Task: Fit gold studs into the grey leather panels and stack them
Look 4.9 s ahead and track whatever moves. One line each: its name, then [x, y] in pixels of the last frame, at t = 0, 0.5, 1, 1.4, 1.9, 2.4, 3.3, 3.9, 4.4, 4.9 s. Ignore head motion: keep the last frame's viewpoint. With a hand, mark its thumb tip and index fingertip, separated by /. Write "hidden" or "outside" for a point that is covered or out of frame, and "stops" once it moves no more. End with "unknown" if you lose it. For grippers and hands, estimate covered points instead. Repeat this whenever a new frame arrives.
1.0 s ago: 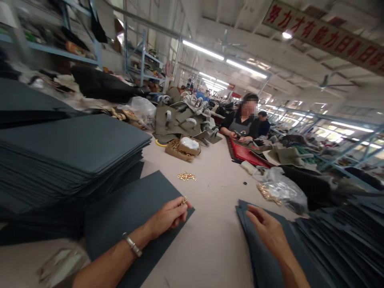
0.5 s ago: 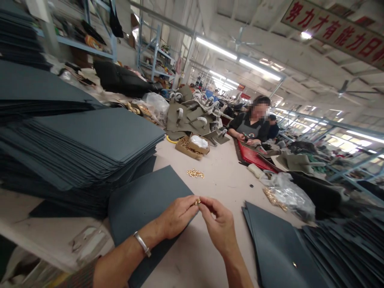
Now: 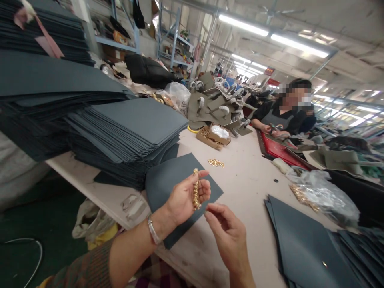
handful of gold studs: [196, 190] [189, 195] [176, 191] [172, 194] [172, 199] [166, 198] [157, 203] [125, 195] [146, 209] hidden
left hand: [198, 175]/[207, 173] [191, 180]/[195, 177] [172, 176]/[177, 171] [178, 177]/[183, 178] [175, 181]/[184, 181] [168, 181]/[175, 180] [160, 186]/[168, 187] [144, 189]/[144, 190] [162, 207]/[164, 194] [175, 186]/[166, 198]
right hand: [207, 214]/[206, 209] [192, 211]/[193, 212] [186, 215]/[187, 206] [198, 198]/[199, 198] [207, 180]/[210, 176] [172, 212]/[173, 207] [164, 217]/[162, 213] [165, 204]/[165, 202] [178, 201]/[177, 202] [177, 191]/[179, 190]

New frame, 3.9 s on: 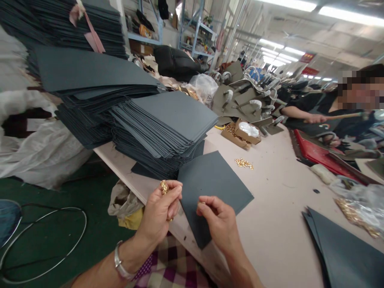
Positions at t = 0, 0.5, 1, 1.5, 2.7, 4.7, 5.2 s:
grey leather panel: [211, 184] [210, 189] [217, 185] [218, 184] [232, 195] [244, 178] [238, 193]
handful of gold studs: [164, 190] [182, 206] hidden hidden hidden hidden hidden
left hand: [183, 187]/[180, 187] [199, 207]/[197, 192] [209, 186]/[198, 196] [210, 188]/[207, 192] [191, 216]/[210, 199] unknown
right hand: [199, 203]/[197, 200] [210, 201]/[207, 201] [209, 190]/[210, 190] [210, 189]/[212, 191] [253, 167]/[252, 168] [207, 201]/[213, 197] [244, 214]/[252, 192]

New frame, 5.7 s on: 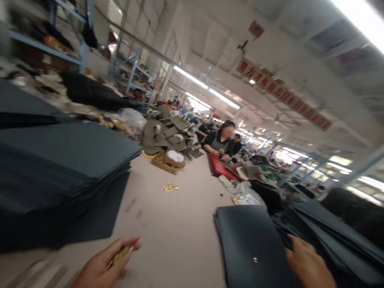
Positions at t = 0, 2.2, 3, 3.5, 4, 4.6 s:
grey leather panel: [252, 248] [220, 216] stops
grey leather panel: [72, 148] [72, 148] [72, 148] [62, 142] [64, 182] [123, 250]
handful of gold studs: hidden hidden hidden [44, 261] [20, 270] [66, 265]

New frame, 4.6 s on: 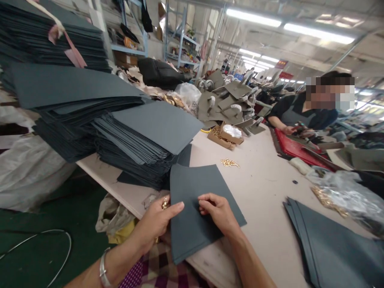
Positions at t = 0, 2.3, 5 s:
grey leather panel: [201, 210] [213, 200] [303, 210]
handful of gold studs: [164, 204] [197, 217] [219, 227]
left hand: [187, 202]/[188, 197] [189, 219]/[200, 201] [227, 226]/[224, 238]
right hand: [199, 200]/[199, 200] [228, 169]/[228, 170] [370, 260]/[366, 251]

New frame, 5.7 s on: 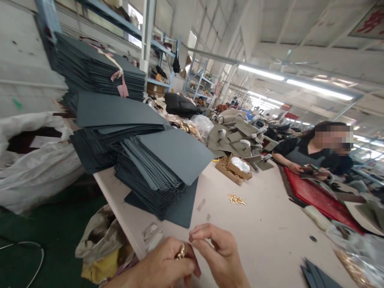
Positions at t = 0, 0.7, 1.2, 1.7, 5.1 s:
grey leather panel: [179, 152] [179, 152] [179, 152] [201, 248] [221, 252]
handful of gold studs: [181, 253] [163, 235] [165, 225] hidden hidden
left hand: [191, 271]/[195, 283] [171, 249]/[179, 262] [181, 225]/[186, 216] [188, 236]/[189, 238] [183, 265]/[202, 252]
right hand: [194, 241]/[192, 248] [170, 226]/[168, 233] [196, 188]/[190, 183] outside [235, 201]/[232, 203]

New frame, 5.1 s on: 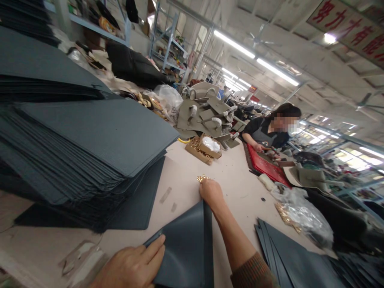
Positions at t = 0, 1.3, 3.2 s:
grey leather panel: [186, 248] [181, 274] outside
left hand: [136, 281]/[165, 252] [153, 279]/[156, 273] outside
right hand: [204, 184]/[201, 186] [160, 239]/[158, 245] outside

